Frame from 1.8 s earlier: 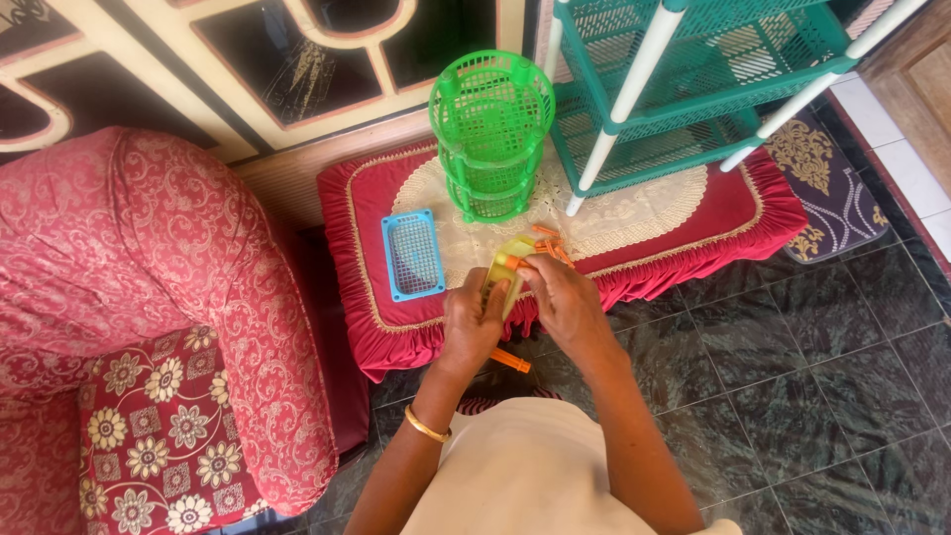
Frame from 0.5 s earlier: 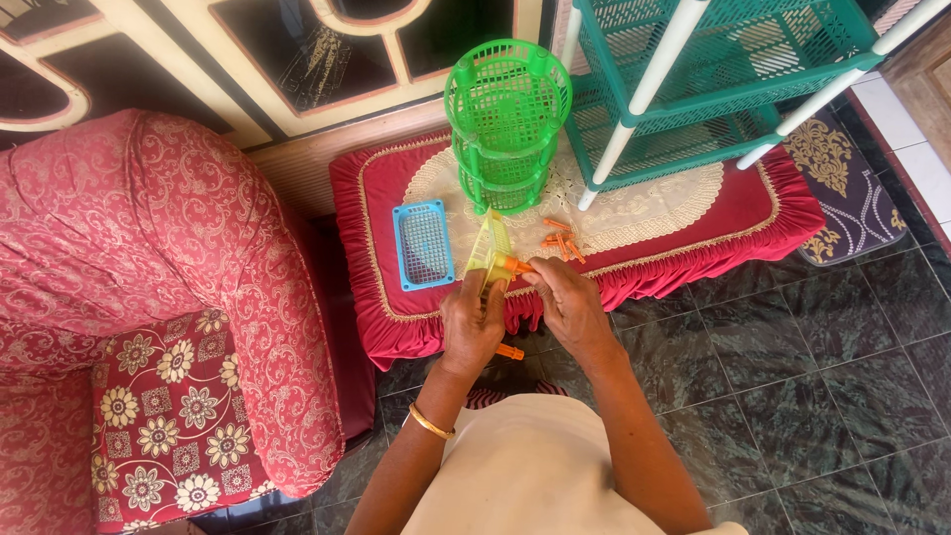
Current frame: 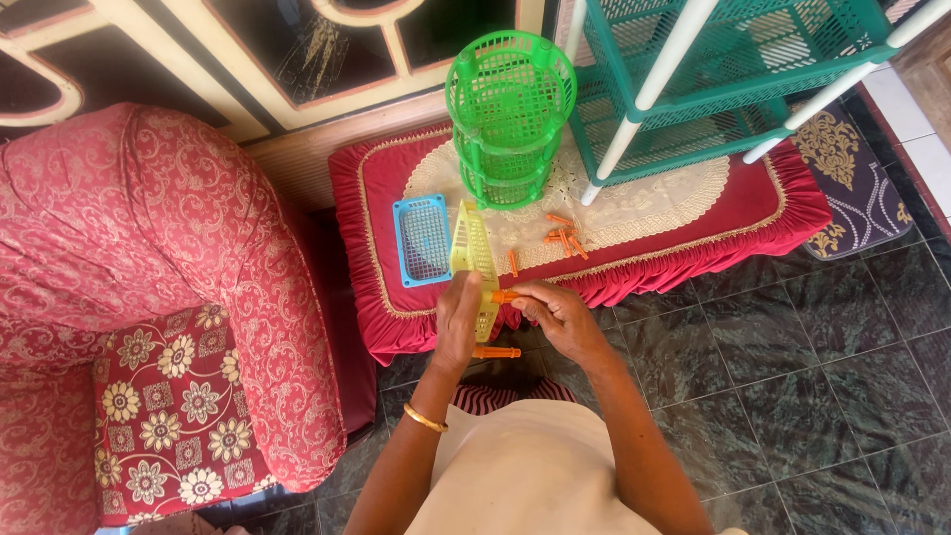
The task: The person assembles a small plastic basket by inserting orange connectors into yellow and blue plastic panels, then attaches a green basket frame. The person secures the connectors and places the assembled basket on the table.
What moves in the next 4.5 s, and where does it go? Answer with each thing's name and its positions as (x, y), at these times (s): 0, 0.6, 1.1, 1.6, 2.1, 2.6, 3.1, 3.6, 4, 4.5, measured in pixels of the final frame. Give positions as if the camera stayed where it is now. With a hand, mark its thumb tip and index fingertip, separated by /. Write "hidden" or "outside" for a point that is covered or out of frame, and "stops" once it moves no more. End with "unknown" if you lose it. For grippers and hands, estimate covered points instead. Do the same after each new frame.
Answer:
yellow plastic basket tray: (473, 265) (512, 238) (483, 273) (460, 277) (463, 294) (464, 293) (489, 264) (517, 252) (491, 264) (491, 269)
orange connector peg: (505, 296) (528, 326) (509, 328) (492, 331) (490, 339) (476, 367) (476, 384) (490, 395) stops
orange connector peg: (513, 263) (513, 263) (513, 263) (513, 263) (511, 267) (499, 259) (513, 237) (542, 247) (546, 257) (539, 259)
left hand: (480, 289)/(483, 280) (507, 315)/(512, 299) (485, 263)/(479, 255) (466, 288)/(468, 281) (457, 294)/(464, 297) (461, 265)/(469, 275) (488, 244)/(492, 253) (519, 250)/(510, 262) (514, 255)/(506, 268) (520, 266)/(511, 276)
right hand: (519, 304)/(513, 291) (508, 276)/(516, 253) (483, 313)/(486, 282) (511, 290)/(514, 292) (509, 276)/(521, 271) (503, 268)/(505, 256) (526, 248)/(526, 231) (554, 254)/(552, 240) (543, 265)/(552, 242) (555, 260)/(541, 267)

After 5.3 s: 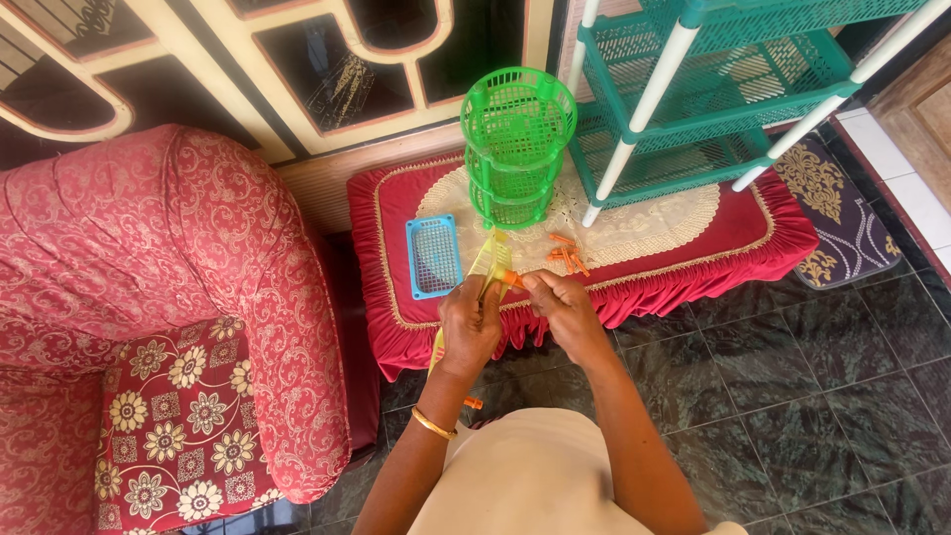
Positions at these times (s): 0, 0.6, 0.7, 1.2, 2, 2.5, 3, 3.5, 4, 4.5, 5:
yellow plastic basket tray: (478, 282) (444, 289) (446, 287) (474, 279) (499, 295) (512, 308) (503, 309) (501, 276) (491, 288) (480, 276) (475, 267)
orange connector peg: (473, 403) (441, 398) (446, 391) (460, 382) (514, 331) (532, 308) (521, 309) (521, 285) (511, 310) (501, 311) (500, 310)
orange connector peg: (514, 279) (479, 285) (479, 286) (483, 289) (516, 263) (529, 256) (517, 257) (519, 231) (515, 250) (508, 249) (492, 232)
orange connector peg: (578, 263) (578, 263) (578, 263) (578, 263) (578, 263) (578, 263) (561, 273) (535, 229) (508, 255) (491, 263) (496, 259)
left hand: (495, 284)/(489, 293) (463, 291)/(461, 293) (462, 296)/(462, 301) (467, 271)/(469, 293) (502, 281)/(499, 290) (511, 311)/(515, 314) (501, 305)/(507, 315) (501, 269)/(504, 282) (492, 272)/(493, 286) (494, 284)/(487, 277) (491, 280)/(482, 273)
right hand: (524, 277)/(515, 291) (491, 291)/(490, 279) (489, 297)/(485, 288) (490, 293)/(496, 297) (520, 321)/(519, 319) (561, 298)/(559, 296) (561, 293)/(567, 285) (538, 261)/(541, 250) (516, 275)/(522, 256) (513, 281)/(509, 256) (503, 275)/(511, 253)

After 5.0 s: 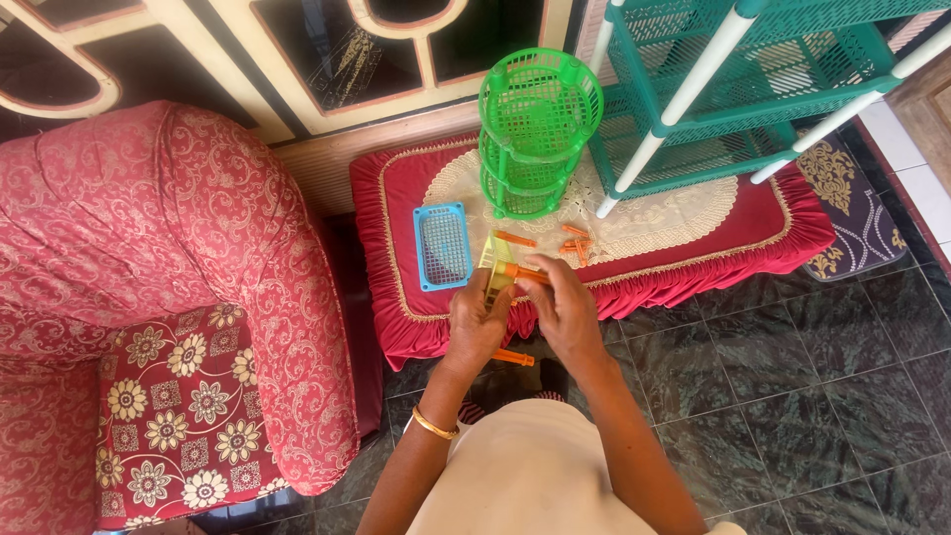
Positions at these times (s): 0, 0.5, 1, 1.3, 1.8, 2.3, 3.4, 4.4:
yellow plastic basket tray: (495, 273) (505, 281) (497, 285) (495, 281) (482, 277) (481, 272) (475, 301) (413, 310)
blue plastic basket tray: (441, 245) (441, 245) (441, 245) (441, 245) (441, 245) (441, 245) (441, 245) (452, 282)
orange connector peg: (521, 318) (520, 317) (511, 323) (510, 314) hidden hidden (494, 312) (463, 298)
orange connector peg: (514, 238) (534, 256) (520, 261) (517, 252) (504, 241) (503, 233) (500, 260) (438, 262)
orange connector peg: (528, 273) (524, 278) (510, 282) (509, 282) (507, 280) (511, 283) (482, 280) (393, 257)
left hand: (512, 287)/(502, 279) (516, 295)/(505, 291) (510, 298)/(502, 293) (509, 299)/(500, 294) (505, 296)/(496, 291) (505, 298)/(493, 294) (484, 330)/(471, 324) (413, 334)/(415, 333)
right hand: (527, 284)/(535, 261) (534, 288)/(534, 279) (519, 295)/(523, 269) (522, 290)/(521, 278) (518, 289)/(520, 276) (524, 287)/(513, 293) (497, 294)/(490, 298) (473, 281)/(483, 276)

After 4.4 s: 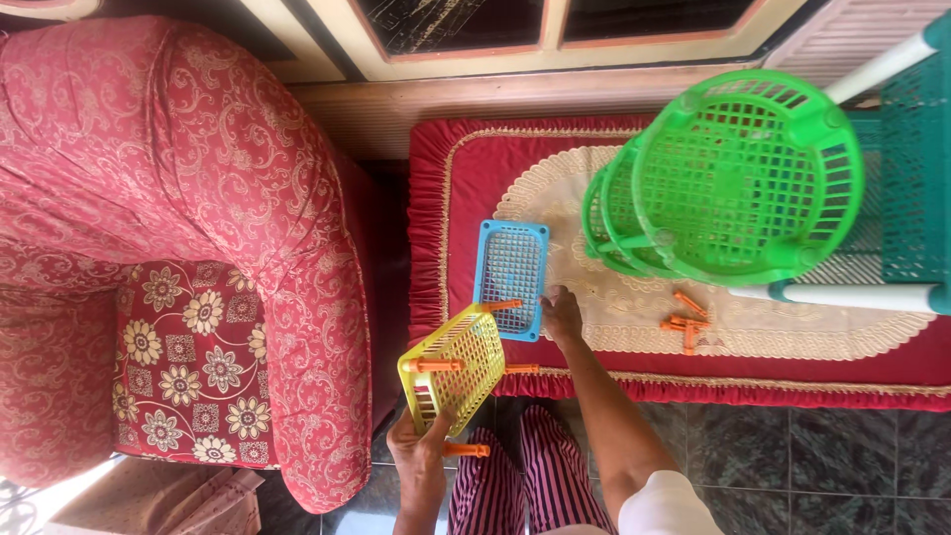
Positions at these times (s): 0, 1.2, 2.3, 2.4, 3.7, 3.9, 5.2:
yellow plastic basket tray: (453, 369) (483, 438) (512, 402) (511, 399) (515, 429) (525, 436) (496, 413)
blue plastic basket tray: (510, 279) (607, 409) (630, 433) (623, 437) (601, 516) (606, 527) (600, 493)
orange connector peg: (522, 369) (538, 502) (574, 483) (571, 483) hidden hidden hidden
orange connector peg: (499, 305) (540, 413) (565, 395) (562, 395) hidden hidden hidden
orange connector peg: (435, 364) (505, 391) (545, 344) (542, 340) (609, 434) (618, 445) (587, 414)
left hand: (447, 408)/(450, 402) (487, 454)/(496, 437) (542, 421)/(532, 409) (539, 417)/(528, 408) (558, 477)/(528, 463) (552, 487)/(525, 471) (551, 465)/(517, 459)
right hand: (536, 290)/(550, 282) (626, 458)/(657, 438) (627, 480)/(674, 463) (623, 484)/(669, 469) (622, 506)/(664, 438) (638, 509)/(663, 450) (621, 509)/(706, 448)

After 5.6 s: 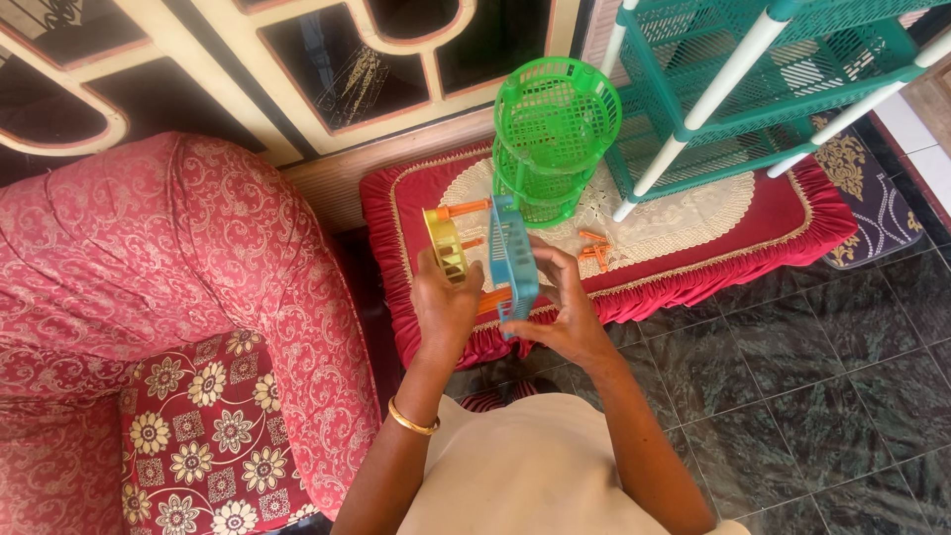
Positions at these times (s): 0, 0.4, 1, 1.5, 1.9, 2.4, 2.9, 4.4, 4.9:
yellow plastic basket tray: (447, 250) (460, 261) (471, 288) (465, 298) (472, 300) (474, 299) (474, 295) (485, 273) (466, 257)
blue plastic basket tray: (511, 265) (526, 268) (533, 277) (543, 268) (527, 272) (527, 279) (533, 281) (535, 274) (524, 258)
orange connector peg: hidden hidden (518, 349) (511, 358) (530, 358) (523, 363) (519, 369) (508, 359) (495, 344)
orange connector peg: (473, 242) hidden hidden hidden (505, 302) hidden hidden hidden hidden
orange connector peg: (467, 207) (477, 204) (471, 216) (466, 224) (464, 223) (467, 221) (478, 219) (496, 197) (484, 175)
left hand: (479, 262)/(453, 251) (516, 307)/(512, 266) (504, 301)/(494, 281) (488, 307)/(482, 286) (492, 297)/(485, 279) (508, 287)/(500, 268) (528, 284)/(516, 264) (522, 266)/(485, 200) (486, 251)/(472, 211)
right hand: (504, 332)/(530, 256) (529, 297)/(554, 233) (543, 296)/(559, 229) (548, 289)/(553, 228) (528, 296)/(542, 236) (537, 287)/(549, 233) (547, 286)/(561, 235) (536, 269)/(559, 224) (521, 265)/(544, 233)

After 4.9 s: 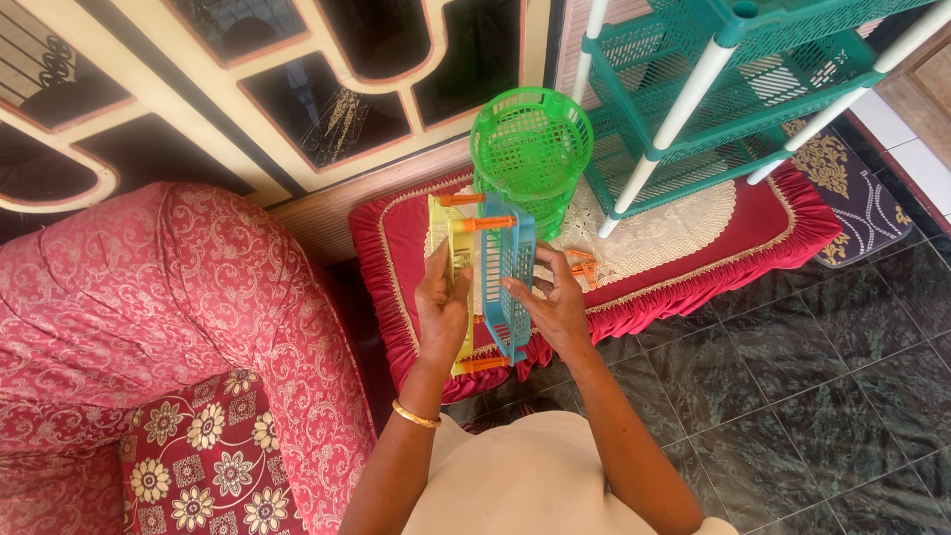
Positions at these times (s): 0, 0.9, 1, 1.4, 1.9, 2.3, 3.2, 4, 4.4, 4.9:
yellow plastic basket tray: (450, 279) (468, 239) (467, 232) (432, 208) (435, 235) (443, 244) (480, 266) (468, 308) (410, 286) (483, 311)
blue plastic basket tray: (507, 276) (522, 254) (521, 245) (499, 223) (500, 240) (505, 249) (529, 267) (527, 299) (457, 299) (519, 266)
orange connector peg: (484, 363) (508, 343) (512, 327) (492, 276) (492, 284) (480, 263) (505, 223) (473, 233) (489, 247) (467, 242)
orange connector peg: hidden hidden hidden (479, 316) (495, 335) (486, 333) (514, 314) (482, 301) (494, 324) (498, 288)
orange connector peg: (462, 199) hidden hidden hidden hidden hidden hidden (514, 375) (376, 346) hidden
left hand: (470, 272)/(453, 235) (508, 310)/(487, 254) (503, 312)/(469, 242) (464, 267)/(458, 227) (495, 284)/(480, 283) (478, 263)/(467, 264) (525, 324)/(516, 285) (490, 305)/(485, 303) (494, 319)/(483, 315) (492, 291)/(493, 294)
right hand: (504, 284)/(524, 251) (526, 268)/(551, 223) (529, 266)/(552, 233) (526, 294)/(546, 235) (512, 300)/(524, 259) (513, 293)/(539, 231) (533, 268)/(551, 232) (522, 303)/(519, 284) (510, 324)/(510, 317) (478, 340)/(540, 250)

